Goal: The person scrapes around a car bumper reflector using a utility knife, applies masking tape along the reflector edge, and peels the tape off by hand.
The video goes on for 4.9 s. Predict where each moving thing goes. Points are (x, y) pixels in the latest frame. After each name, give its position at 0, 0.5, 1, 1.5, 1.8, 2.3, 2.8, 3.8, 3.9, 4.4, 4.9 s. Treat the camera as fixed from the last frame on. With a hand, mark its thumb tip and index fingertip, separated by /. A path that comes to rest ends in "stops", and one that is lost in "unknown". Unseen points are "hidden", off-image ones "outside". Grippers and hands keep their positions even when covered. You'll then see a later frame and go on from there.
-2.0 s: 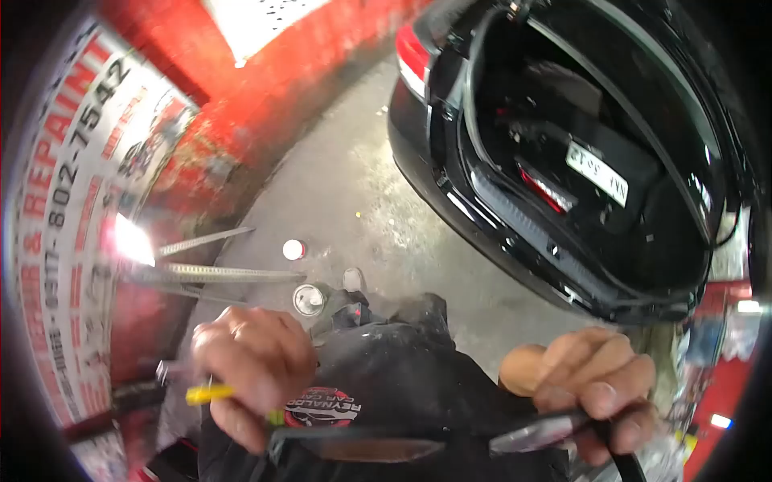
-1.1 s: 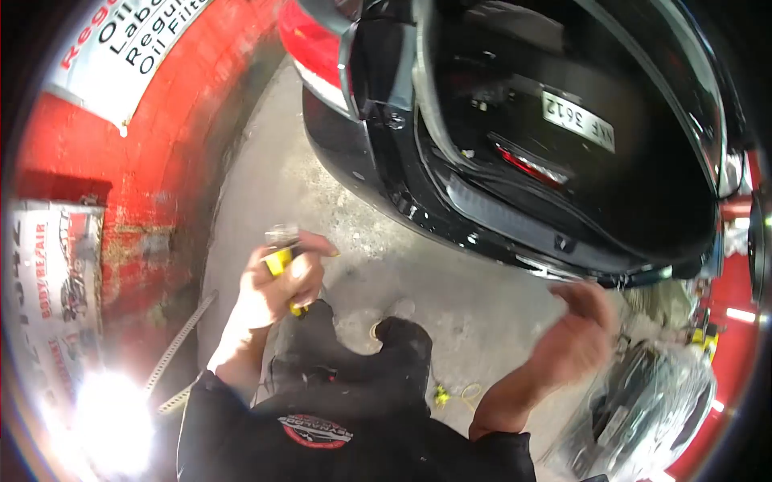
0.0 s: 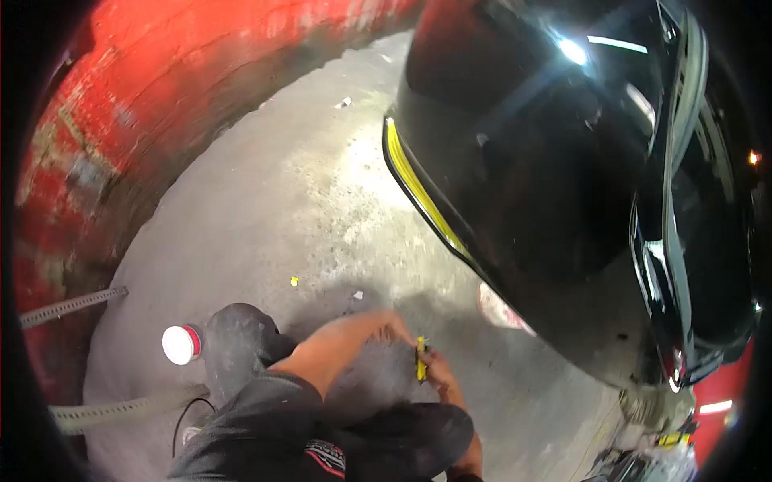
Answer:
yellow utility knife: (421, 359) (445, 359) (510, 376) (536, 397) (534, 397) (522, 410) (521, 408) (525, 408) (526, 408) (524, 400) (512, 399)
bunch of chrome car emblems: (443, 334) (446, 348) (500, 366) (526, 381) (529, 380) (517, 379) (517, 375) (522, 381) (523, 381) (515, 384) (468, 340)
left hand: (415, 345)/(397, 343) (443, 351)/(439, 362) (494, 376)/(499, 372) (527, 385)/(533, 385) (532, 380)/(538, 385) (527, 355)/(524, 389) (519, 374)/(524, 378) (522, 377)/(520, 389) (522, 378)/(523, 388) (514, 392)/(509, 384) (468, 330)/(480, 335)
right hand: (421, 347)/(418, 341) (451, 356)/(443, 354) (502, 384)/(514, 375) (519, 396)/(527, 395) (519, 394)/(523, 394) (534, 406)/(527, 403) (531, 403)/(526, 401) (533, 405)/(530, 402) (533, 404)/(531, 401) (520, 398)/(519, 395) (505, 395)/(527, 389)

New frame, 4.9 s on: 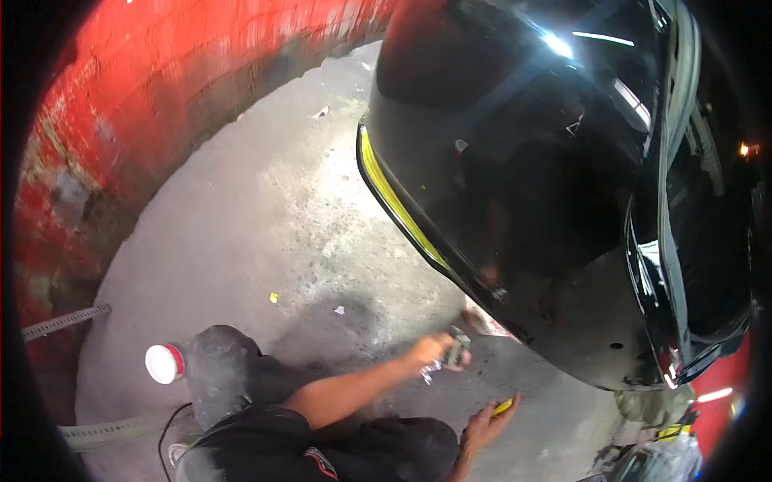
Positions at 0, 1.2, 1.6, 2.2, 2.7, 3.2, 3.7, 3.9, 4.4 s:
yellow utility knife: (503, 407) (496, 336) (478, 323) (473, 325) stops
bunch of chrome car emblems: (454, 351) (426, 280) (421, 278) (417, 281) (411, 269) (420, 271) (415, 269) (416, 268) (422, 260)
left hand: (453, 341)/(466, 345) (439, 268)/(434, 267) (446, 270)/(446, 266) (440, 270)/(443, 273) (438, 262)/(439, 262) (443, 262)/(443, 266) (439, 262)/(440, 265) (436, 261)/(439, 270) (436, 266)/(436, 279)
right hand: (495, 404)/(517, 396) (476, 329)/(475, 327) (462, 317)/(462, 316) (456, 317)/(456, 315) stops

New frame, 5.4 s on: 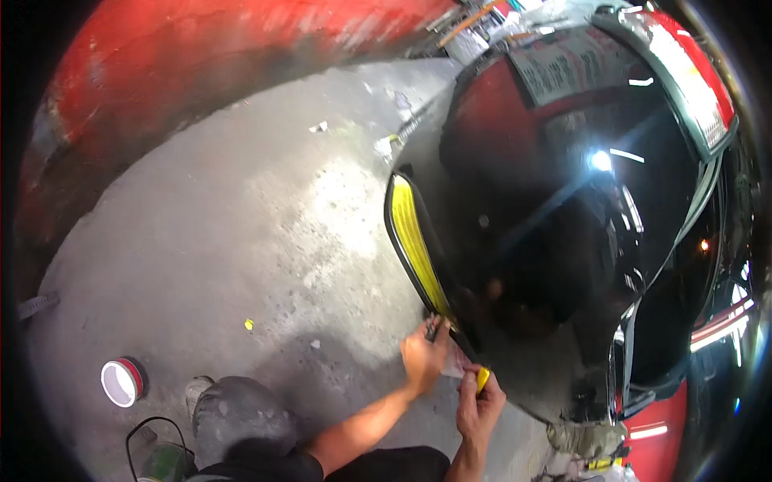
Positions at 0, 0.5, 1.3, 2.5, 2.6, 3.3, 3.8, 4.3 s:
yellow utility knife: (481, 378) (481, 380) (451, 371) (456, 347) (457, 348) (460, 346) (462, 347) (464, 368)
bunch of chrome car emblems: (433, 328) (434, 322) (408, 320) (423, 323) (423, 322) (421, 320) (413, 320) (425, 325)
left hand: (446, 324)/(439, 326) (447, 321)/(441, 328) (429, 318)/(426, 317) (446, 324)/(443, 324) (445, 323)/(443, 325) (442, 321)/(441, 323) (433, 315)/(432, 315) (449, 328)/(448, 330)
right hand: (469, 375)/(465, 373) (468, 375)/(467, 371) (445, 377)/(442, 363) (456, 357)/(460, 351) (456, 357)/(461, 351) (460, 357)/(467, 347) (463, 359)/(470, 349) (468, 382)/(471, 373)

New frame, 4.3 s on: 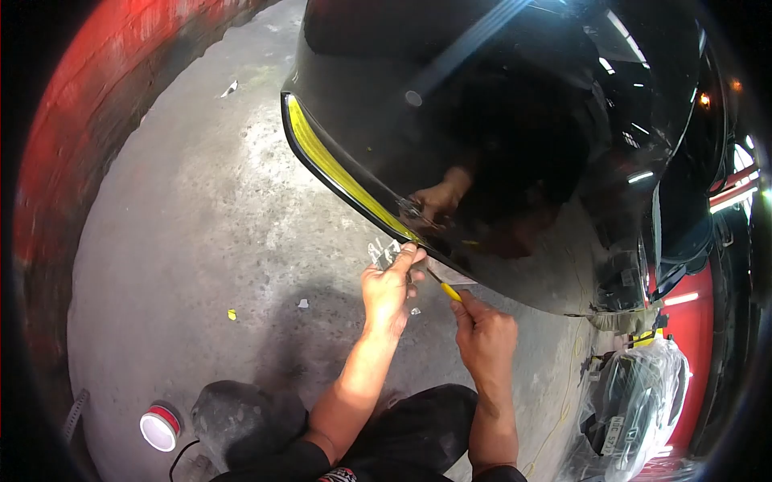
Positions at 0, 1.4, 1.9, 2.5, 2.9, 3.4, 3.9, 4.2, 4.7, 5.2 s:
yellow utility knife: (450, 292) (454, 295) (453, 296) (442, 295) (429, 300) (461, 303) (474, 345) (517, 319) (432, 314) (443, 274)
bunch of chrome car emblems: (384, 253) (359, 255) (399, 253) (268, 265) (127, 337) (264, 249) (391, 281) (334, 241) hidden outside
strip of yellow masking tape: (338, 174) (338, 174) (338, 174) (326, 166) (196, 239) (341, 294) (376, 349) (442, 351) (416, 289) (432, 282)
left hand: (414, 248)/(415, 249) (378, 244)/(383, 249) (416, 246)/(400, 230) (286, 237)/(286, 237) (156, 291)/(157, 286) (305, 237)/(281, 223) (427, 332)/(409, 290) (336, 245)/(340, 233) outside outside
right hand: (459, 308)/(461, 295) (463, 310)/(464, 299) (462, 309)/(463, 296) (450, 310)/(456, 297) (437, 312)/(441, 301) (427, 314)/(429, 299) (444, 340)/(444, 329) (479, 312)/(471, 313) (402, 336)/(423, 320) (401, 307)/(388, 303)

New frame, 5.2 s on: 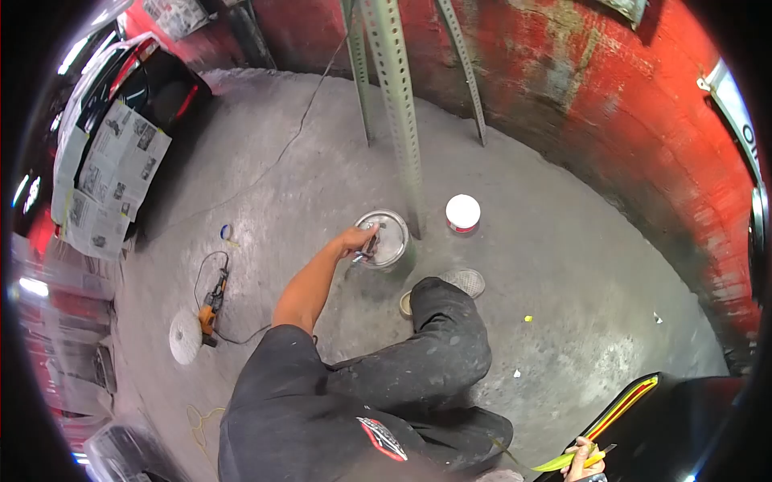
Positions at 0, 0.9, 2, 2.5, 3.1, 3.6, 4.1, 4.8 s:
yellow utility knife: (591, 459) (593, 455) (572, 439) (551, 438) (516, 446) (538, 454) (542, 465) (543, 466)
bunch of chrome car emblems: (368, 245) (369, 234) (279, 277) (279, 277) hidden hidden hidden hidden
green paint can with metal lid: (385, 245) (385, 245) (302, 264) (290, 287) hidden hidden hidden hidden
strip of yellow masking tape: (543, 466) (543, 466) (524, 439) (540, 375) (468, 410) stops
left hand: (380, 231)/(379, 244) (380, 245)/(372, 232) (280, 276)/(276, 271) (257, 220)/(245, 211) (578, 406)/(583, 408) (575, 431)/(578, 434) (564, 438)/(578, 448) (556, 433)/(570, 456)
right hand: (583, 441)/(579, 436) (586, 437)/(586, 436) (559, 426)/(562, 429) (532, 439)/(543, 425) (511, 445)/(515, 448) (535, 456)/(532, 458) (534, 466)/(538, 468) (537, 467)/(540, 468)

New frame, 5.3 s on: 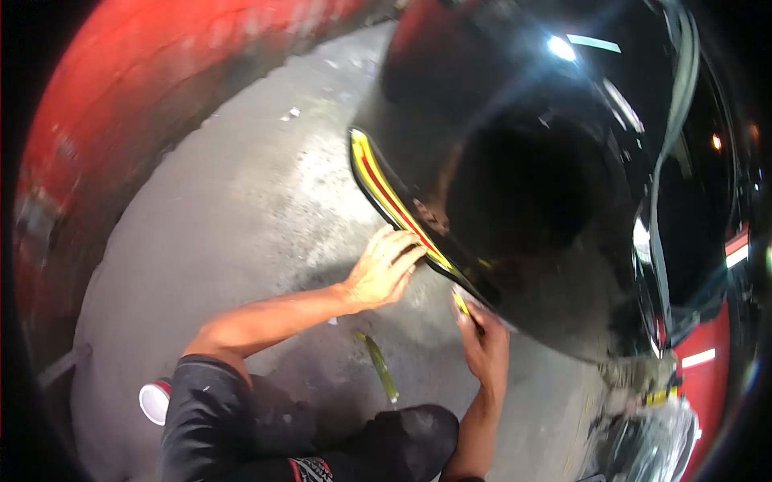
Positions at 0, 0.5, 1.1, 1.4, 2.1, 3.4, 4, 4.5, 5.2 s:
yellow utility knife: (462, 306) (433, 313) (418, 310) (414, 312) stops
left hand: (409, 269)/(422, 250) (337, 155)/(336, 149) (351, 158)/(350, 161) (350, 155)/(350, 155) (356, 156)/(350, 145) (330, 157)/(336, 150) (350, 157)/(349, 147) (350, 156)/(345, 138) (347, 151)/(345, 150)
right hand: (463, 317)/(466, 304) (431, 324)/(434, 314) (420, 320)/(423, 309) (415, 322)/(419, 311) (421, 326)/(424, 313) (412, 328)/(414, 319) stops

